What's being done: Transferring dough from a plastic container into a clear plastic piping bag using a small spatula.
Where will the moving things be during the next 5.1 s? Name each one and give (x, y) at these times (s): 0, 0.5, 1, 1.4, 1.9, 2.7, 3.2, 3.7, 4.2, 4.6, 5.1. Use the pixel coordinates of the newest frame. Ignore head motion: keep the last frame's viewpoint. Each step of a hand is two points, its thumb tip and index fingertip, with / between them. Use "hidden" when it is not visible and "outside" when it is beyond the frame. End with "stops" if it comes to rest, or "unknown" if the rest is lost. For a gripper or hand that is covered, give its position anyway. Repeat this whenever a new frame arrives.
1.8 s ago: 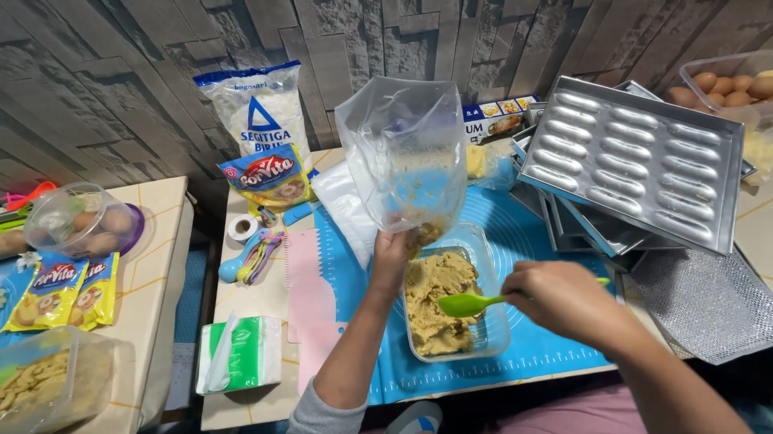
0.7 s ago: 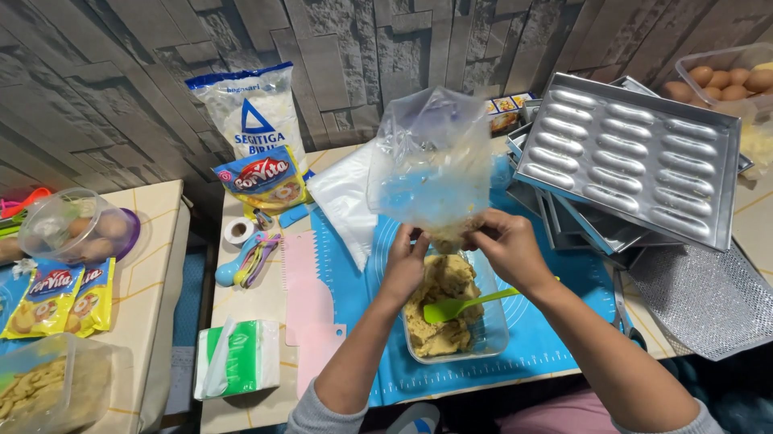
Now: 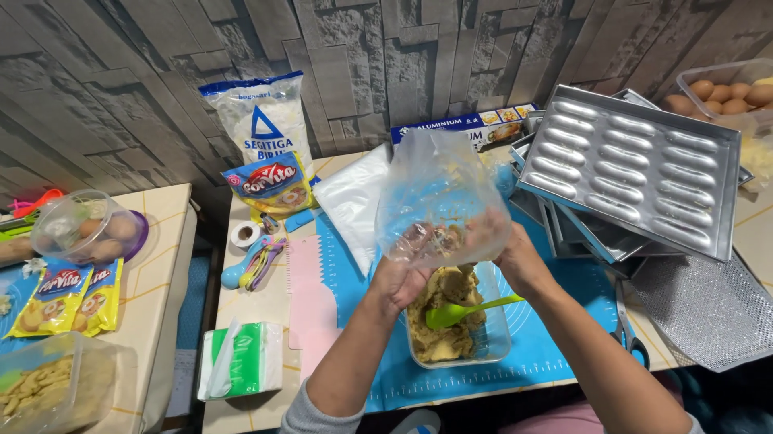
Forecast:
clear plastic piping bag: (441, 205) (449, 228) (459, 246) (459, 270) (407, 227) (403, 217) (407, 228) (429, 240) (425, 234) (402, 219) (418, 227)
small green spatula: (476, 307) (476, 307) (476, 307) (476, 307) (476, 307) (479, 268) (449, 255) (452, 281) (455, 312) (471, 286) (455, 303)
left hand: (427, 231)/(428, 225) (433, 238)/(441, 253) (412, 253)/(445, 263) (404, 216)/(433, 223) (345, 238)/(374, 228) (356, 233)/(376, 217) (362, 244)/(395, 227) (348, 220)/(398, 217) (356, 232)/(381, 215) (351, 240)/(385, 219) (346, 235)/(389, 216)
right hand: (486, 223)/(469, 231) (482, 228)/(476, 218) (478, 218)/(462, 218) (461, 243)/(456, 245) (457, 255)/(454, 249) (510, 277)/(498, 273) (462, 251)/(468, 258) (471, 273)/(467, 271) (506, 306)/(471, 308) (526, 296)/(498, 286) (505, 320)/(474, 314)

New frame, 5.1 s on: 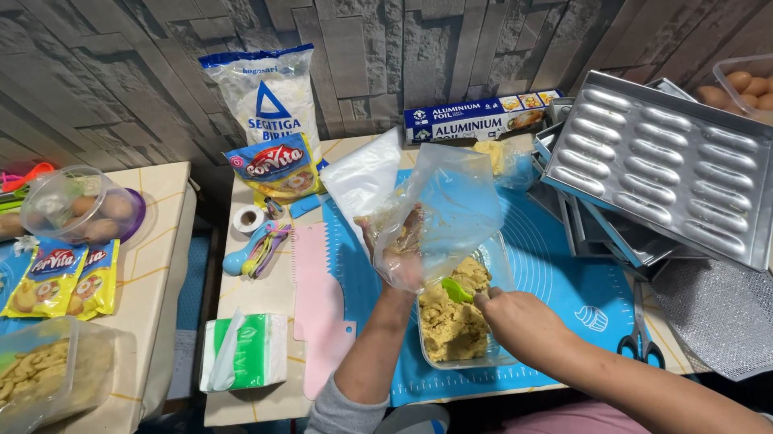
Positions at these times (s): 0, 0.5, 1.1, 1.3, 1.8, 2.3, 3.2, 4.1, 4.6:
clear plastic piping bag: (432, 217) (439, 226) (438, 226) (438, 226) (436, 223) (418, 216) (415, 221) (407, 218) (406, 228)
small green spatula: (469, 298) (464, 304) (468, 320) (469, 322) (462, 305) (467, 292) (476, 325) (487, 323) (469, 326)
left hand: (357, 224)/(402, 205) (357, 215)/(393, 200) (366, 210)/(392, 202) (357, 219)/(395, 207) (365, 222)/(398, 205) (366, 227)/(396, 209) (363, 230)/(400, 209) (367, 222)/(399, 206) (371, 224)/(399, 211)
right hand: (520, 318)/(486, 309) (483, 305)/(472, 301) (484, 318)/(474, 319) (484, 324)/(471, 321) (469, 311)/(454, 295) (483, 300)/(464, 286) (490, 326)/(471, 324) (507, 330)/(491, 314) (480, 330)/(464, 320)

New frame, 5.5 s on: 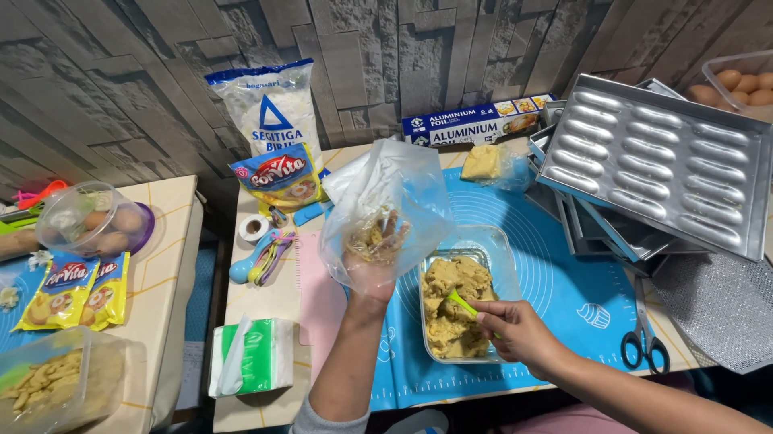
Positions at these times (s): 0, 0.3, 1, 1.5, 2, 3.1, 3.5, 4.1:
clear plastic piping bag: (384, 217) (375, 215) (397, 231) (419, 233) (416, 237) (424, 244) (420, 219) (428, 226)
small green spatula: (469, 309) (474, 309) (471, 316) (467, 316) (481, 298) (478, 312) (497, 349) (454, 297)
left hand: (354, 228)/(369, 209) (335, 236)/(345, 216) (367, 256)/(368, 241) (371, 254)/(388, 240) (373, 256)/(386, 243) (381, 253)/(386, 241) (366, 230)/(386, 216) (367, 236)/(394, 221)
right hand: (481, 317)/(467, 299) (485, 317)/(474, 299) (499, 330)/(473, 316) (479, 323)/(462, 311) (498, 308)/(481, 294) (551, 335)/(488, 308) (526, 358)/(520, 363) (497, 326)/(464, 296)

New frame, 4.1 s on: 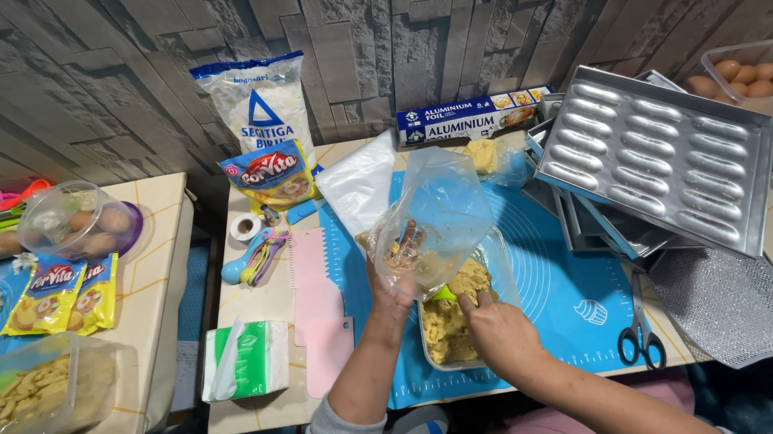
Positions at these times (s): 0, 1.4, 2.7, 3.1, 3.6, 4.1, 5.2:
clear plastic piping bag: (426, 225) (410, 219) (377, 221) (359, 228) (359, 233) (394, 221) (398, 226)
small green spatula: (453, 297) (454, 276) (465, 275) (464, 275) (492, 267) (446, 253) (464, 301)
left hand: (365, 237)/(391, 220) (354, 232)/(377, 230) (336, 257)/(357, 232) (328, 252)/(339, 233) (329, 255)/(332, 240) (353, 234)/(369, 223) (345, 263)/(367, 236)
right hand: (497, 326)/(463, 295) (461, 280)/(455, 273) (480, 284)/(469, 275) (483, 282)/(471, 272) (531, 280)/(522, 272) (462, 257)/(457, 251) (489, 296)/(479, 302)

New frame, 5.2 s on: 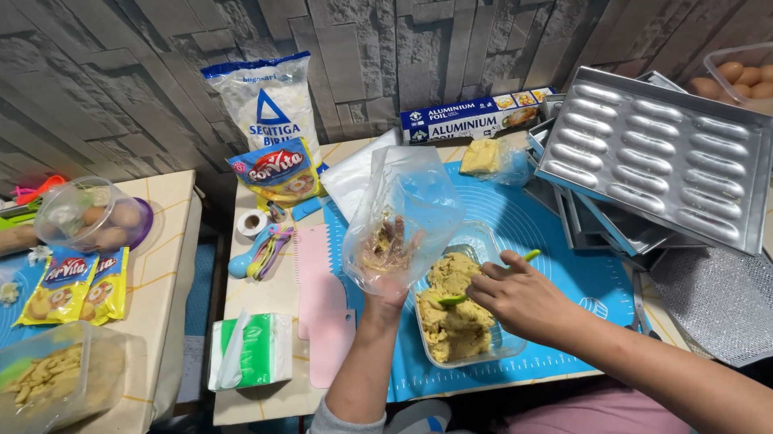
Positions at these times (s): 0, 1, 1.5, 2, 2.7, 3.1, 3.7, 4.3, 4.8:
clear plastic piping bag: (401, 223) (396, 221) (401, 203) (400, 206) (401, 206) (395, 206) stops
small green spatula: (465, 297) (460, 308) (470, 320) (461, 306) (461, 294) (464, 293) (482, 290) (456, 301) (474, 292)
left hand: (349, 259)/(371, 232) (361, 236)/(374, 224) (366, 216)/(377, 204) (368, 215)/(379, 207) (372, 213)/(384, 207) (367, 212)/(377, 205) stops
right hand: (490, 291)/(480, 298) (480, 313)/(471, 319) (512, 341)/(483, 316) (474, 317)/(465, 300) (466, 311)/(460, 286) (475, 311)/(465, 284) (501, 312)/(493, 292) (470, 313)/(461, 300) (493, 310)/(480, 291)

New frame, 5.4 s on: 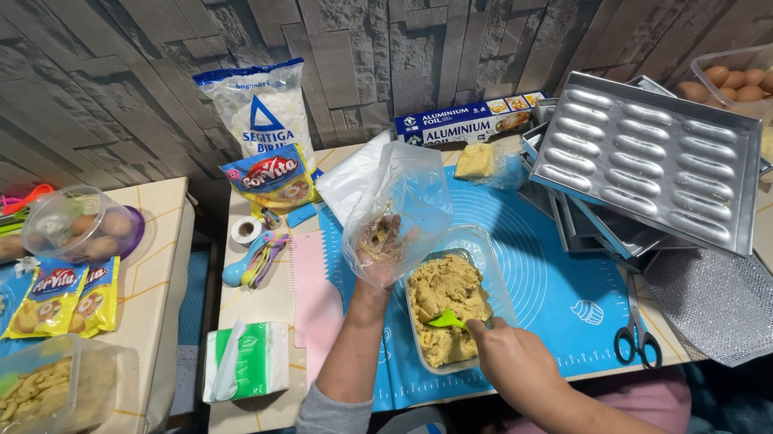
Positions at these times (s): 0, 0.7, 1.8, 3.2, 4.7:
clear plastic piping bag: (396, 217) (398, 220) (408, 210) (468, 247) (440, 252)
small green spatula: (461, 323) (459, 297) (540, 317) (514, 260) (524, 311)
scoop of yellow dough: hidden hidden (501, 297) (448, 258) (433, 256)
left hand: (362, 224)/(377, 218) (363, 228)/(379, 218) (373, 217)/(373, 214) (411, 258)/(439, 238) (412, 261)/(440, 241)
right hand: (503, 349)/(472, 321) (459, 306)/(459, 290) (568, 340)/(553, 323) (582, 276)/(561, 282) (481, 231)/(473, 224)

